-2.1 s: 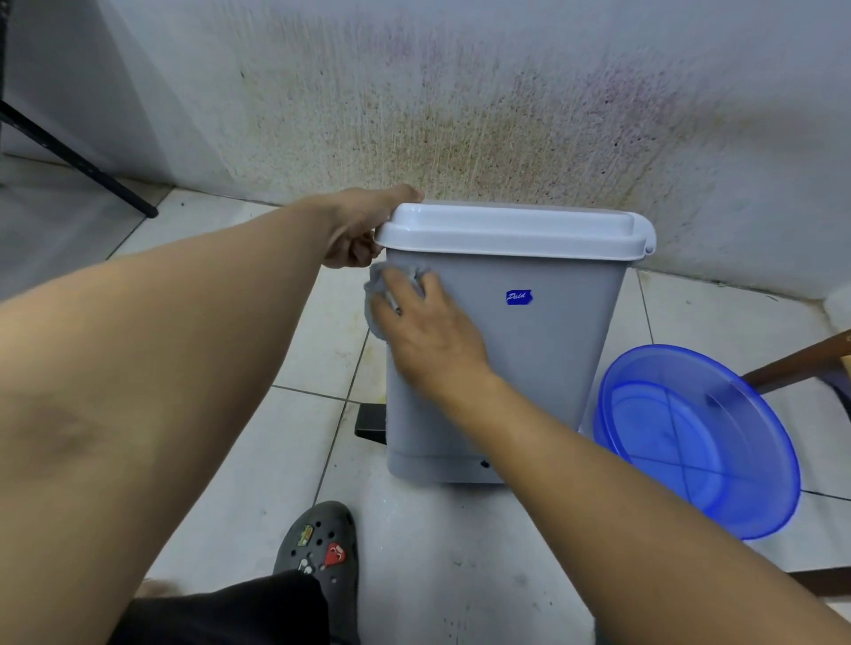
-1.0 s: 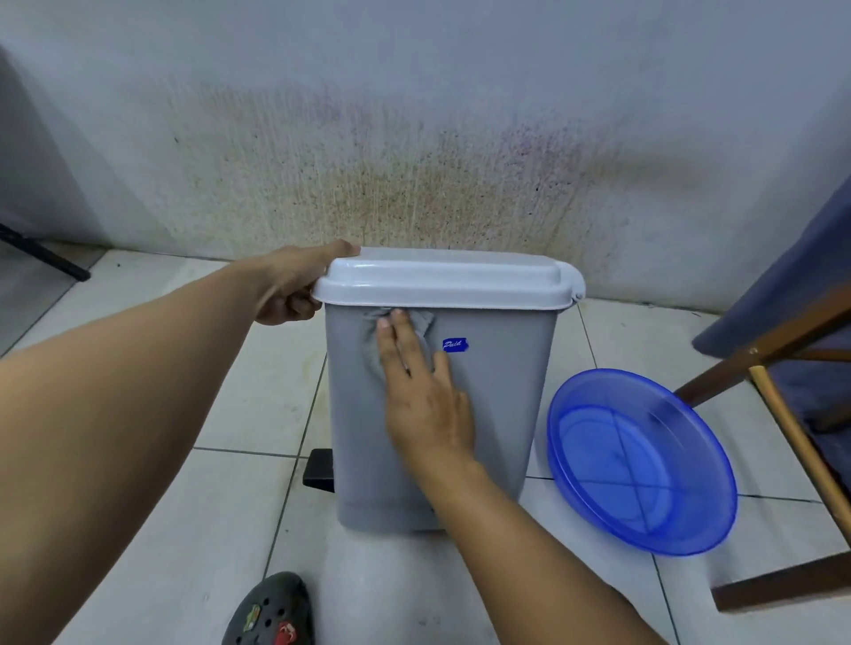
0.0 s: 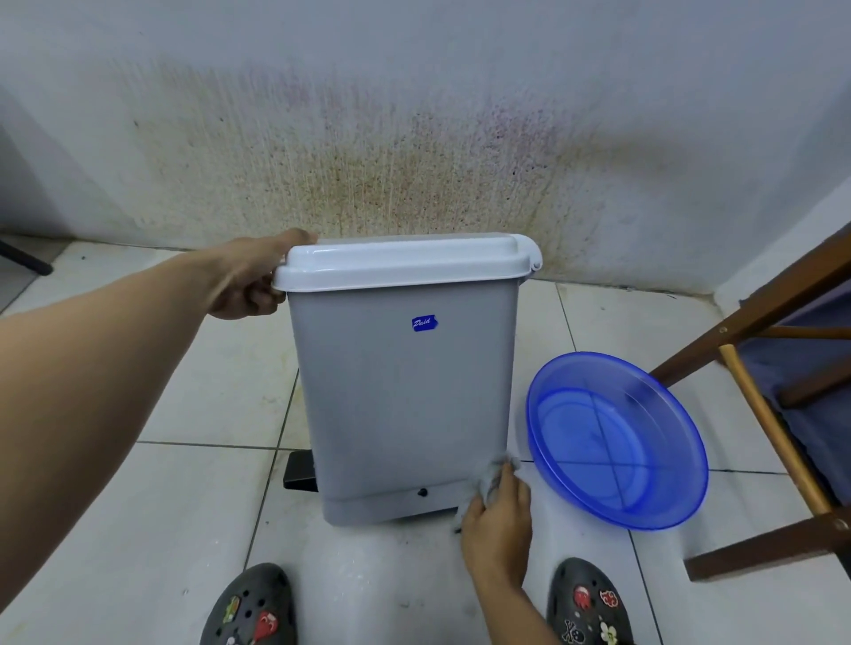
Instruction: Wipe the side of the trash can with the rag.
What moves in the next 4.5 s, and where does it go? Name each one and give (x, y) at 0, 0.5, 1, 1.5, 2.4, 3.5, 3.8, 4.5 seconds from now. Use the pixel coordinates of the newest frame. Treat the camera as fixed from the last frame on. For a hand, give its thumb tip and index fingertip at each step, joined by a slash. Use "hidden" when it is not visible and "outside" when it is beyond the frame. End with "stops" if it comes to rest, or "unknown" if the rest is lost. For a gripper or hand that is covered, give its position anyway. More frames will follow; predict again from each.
gray rag: (484, 487) (383, 403) (483, 434) (359, 506) (482, 378) (341, 451) (413, 445) (364, 397)
right hand: (479, 494)/(508, 457) (380, 436)/(368, 389) (472, 450)/(488, 415) (367, 538)/(346, 499) (470, 388)/(488, 356) (353, 509)/(327, 478) (414, 475)/(399, 438) (367, 427)/(354, 383)

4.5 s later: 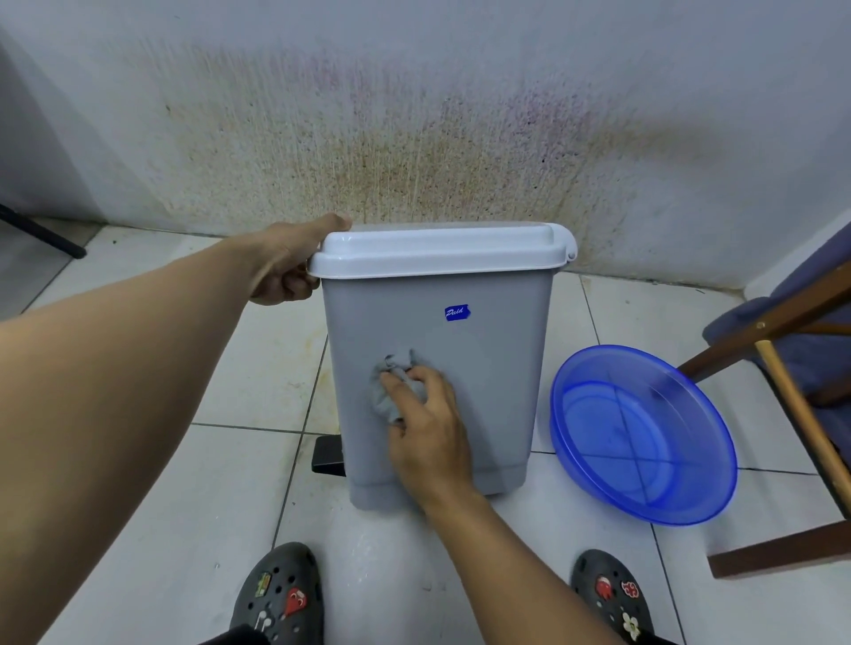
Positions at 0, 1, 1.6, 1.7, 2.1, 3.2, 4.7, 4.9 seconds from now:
gray pedal trash can with white lid: (439, 362) (437, 364) (435, 364) (438, 365) (439, 363) (450, 393) (451, 398) (453, 410)
gray rag: (395, 383) (499, 309) (495, 493) (488, 499) (430, 507) (513, 454) (532, 376) (528, 392)
left hand: (350, 224)/(332, 250) (352, 226)/(332, 251) (352, 227)/(332, 252) (354, 227)/(335, 251) (355, 226)/(338, 249) (328, 337)/(320, 346) (379, 280)/(424, 215) (422, 304)/(437, 215)
right hand: (397, 413)/(386, 369) (498, 319)/(517, 279) (506, 490)/(522, 481) (499, 502)/(512, 490) (435, 509)/(453, 497) (528, 441)/(518, 404) (543, 383)/(539, 326) (540, 394)/(542, 338)

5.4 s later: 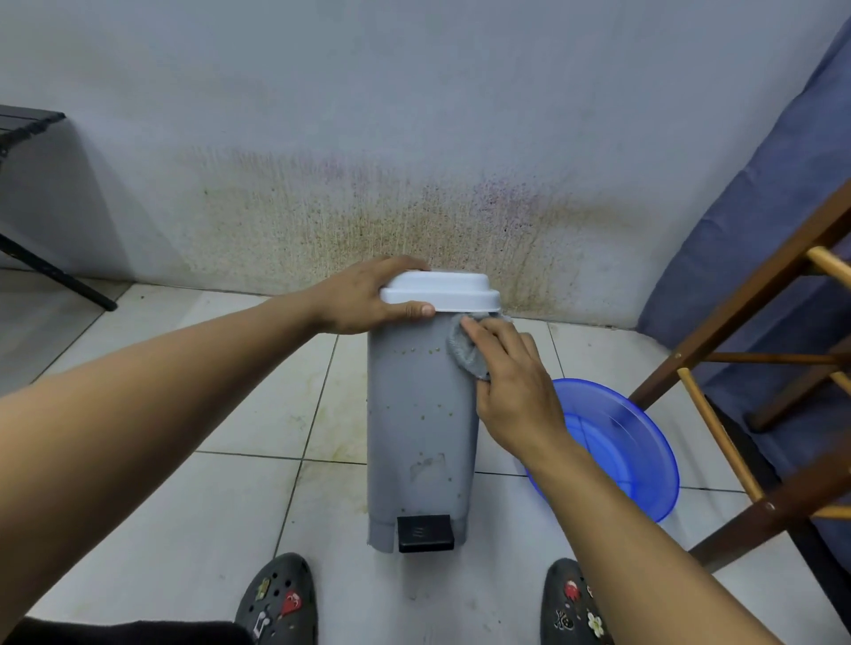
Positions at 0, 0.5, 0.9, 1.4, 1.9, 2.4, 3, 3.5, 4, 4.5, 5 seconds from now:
gray pedal trash can with white lid: (425, 407) (426, 398) (425, 403) (426, 398) (427, 397) (423, 390) (423, 391) (425, 384) stops
gray rag: (468, 347) (450, 441) (453, 338) (417, 429) (418, 341) (381, 392) (393, 322) (413, 423) (379, 475) (424, 472) (461, 403)
left hand: (428, 307)/(428, 266) (429, 297)/(424, 266) (423, 280)/(425, 267) (424, 277)/(422, 262) (426, 278)/(424, 263) (421, 272)/(424, 262) (423, 269)/(425, 260) (422, 266)/(420, 259) (423, 307)/(422, 260) (421, 304)/(423, 250) (423, 301)/(419, 248)
right hand: (492, 375)/(467, 318) (470, 498)/(436, 442) (478, 364)/(458, 317) (451, 469)/(412, 417) (440, 359)/(421, 319) (396, 420)/(381, 410) (417, 338)/(401, 306) (452, 443)/(410, 412) (396, 494)/(390, 499) (446, 492)/(433, 495) (479, 428)/(452, 387)

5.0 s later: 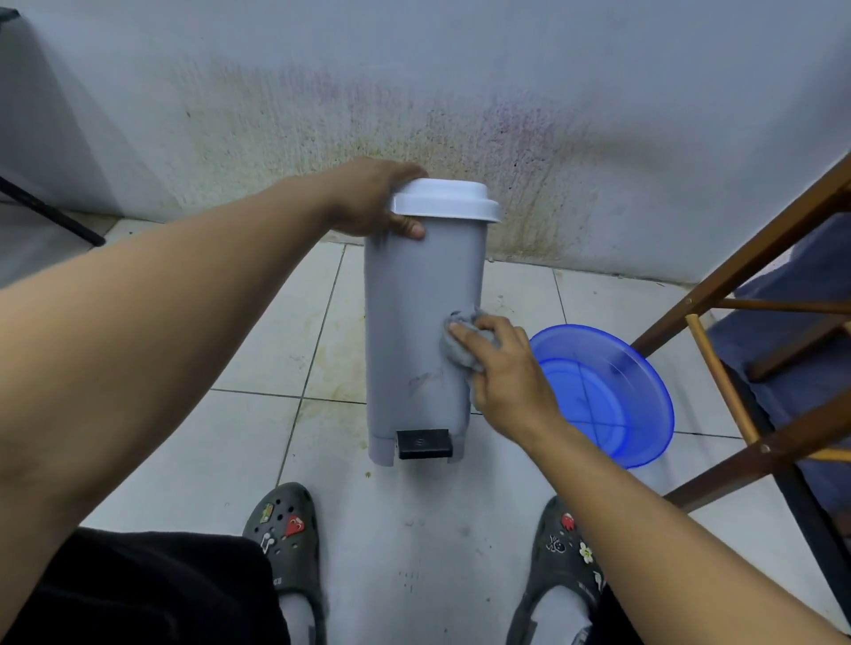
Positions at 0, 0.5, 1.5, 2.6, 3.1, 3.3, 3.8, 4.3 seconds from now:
gray rag: (461, 340) (464, 456) (352, 362) (439, 495) (423, 463) (416, 448) (442, 474) (492, 443)
left hand: (425, 231)/(421, 173) (426, 233)/(419, 176) (423, 224)/(413, 168) (416, 219)/(400, 168) (425, 228)/(410, 168) (424, 232)/(415, 171) (419, 234)/(419, 171) (419, 236)/(421, 176)
right hand: (479, 367)/(452, 324) (473, 494)/(458, 448) (377, 390)/(358, 366) (445, 531)/(440, 480) (421, 437)/(408, 427) (404, 436)/(408, 433) (429, 432)/(431, 443) (496, 410)/(496, 426)

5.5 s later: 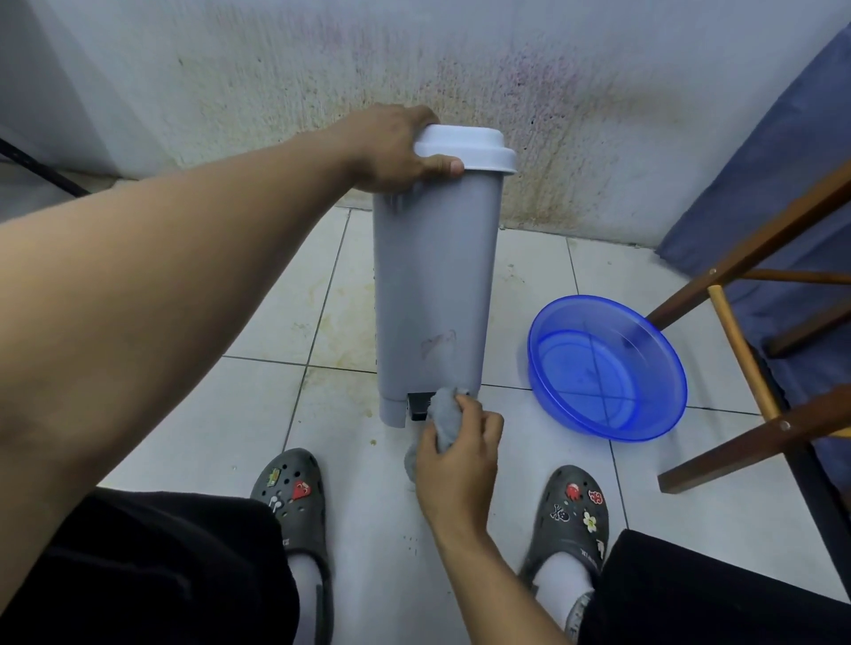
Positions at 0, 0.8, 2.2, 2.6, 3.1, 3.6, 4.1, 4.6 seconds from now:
gray rag: (439, 424) hidden (504, 434) (476, 445) (446, 501) (411, 488) (448, 462) (463, 439)
left hand: (460, 160)/(431, 126) (454, 164)/(432, 128) (455, 182)/(437, 127) (457, 179)/(437, 126) (455, 176)/(434, 123) (455, 180)/(434, 125) (455, 182)/(437, 126) (455, 189)/(444, 131)
right hand: (428, 428)/(451, 398) (394, 417)/(395, 406) (491, 394)/(492, 395) (492, 408)/(476, 394) (459, 480)/(453, 454) (433, 455)/(430, 450) (471, 443)/(478, 428) (480, 417)/(480, 399)

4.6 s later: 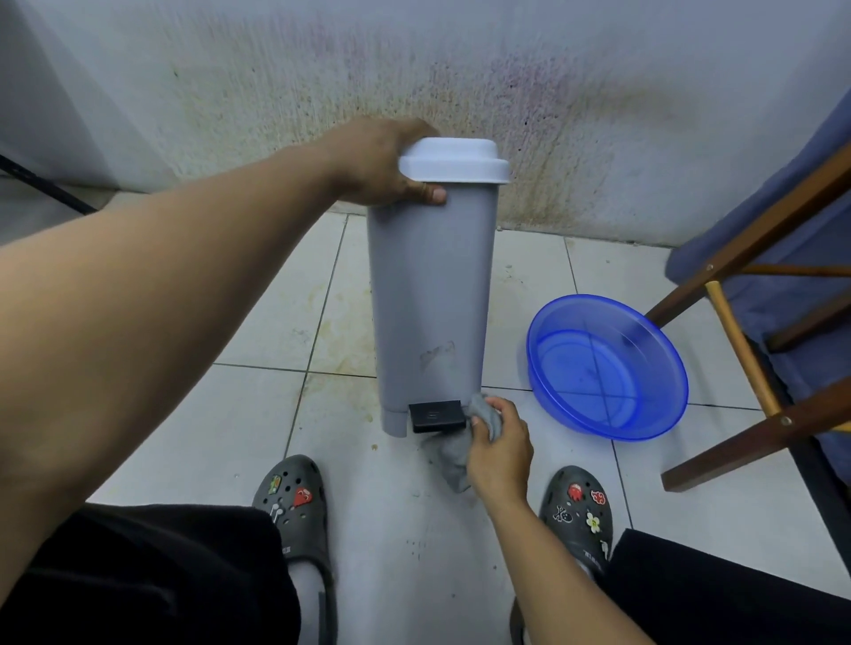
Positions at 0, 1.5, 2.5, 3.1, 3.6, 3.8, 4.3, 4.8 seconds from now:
gray pedal trash can with white lid: (432, 282) (440, 304) (449, 296) (438, 304) (445, 304) (452, 304) (436, 310) (432, 298)
gray rag: (463, 443) (448, 401) (477, 387) (543, 379) (544, 380) (547, 381) (549, 309) (501, 312)
left hand: (446, 193)/(434, 136) (454, 237)/(441, 164) (362, 242)/(415, 196) (394, 294)/(422, 250) (436, 260)/(431, 216) (372, 222)/(335, 192) (364, 184)/(330, 217) (363, 172)/(338, 204)
right hand: (479, 420)/(479, 401) (468, 365)/(467, 346) (510, 341)/(501, 342) (551, 341)/(553, 333) (581, 304)/(558, 328) (574, 305)/(554, 321) (569, 269)/(561, 269) (523, 289)/(541, 260)

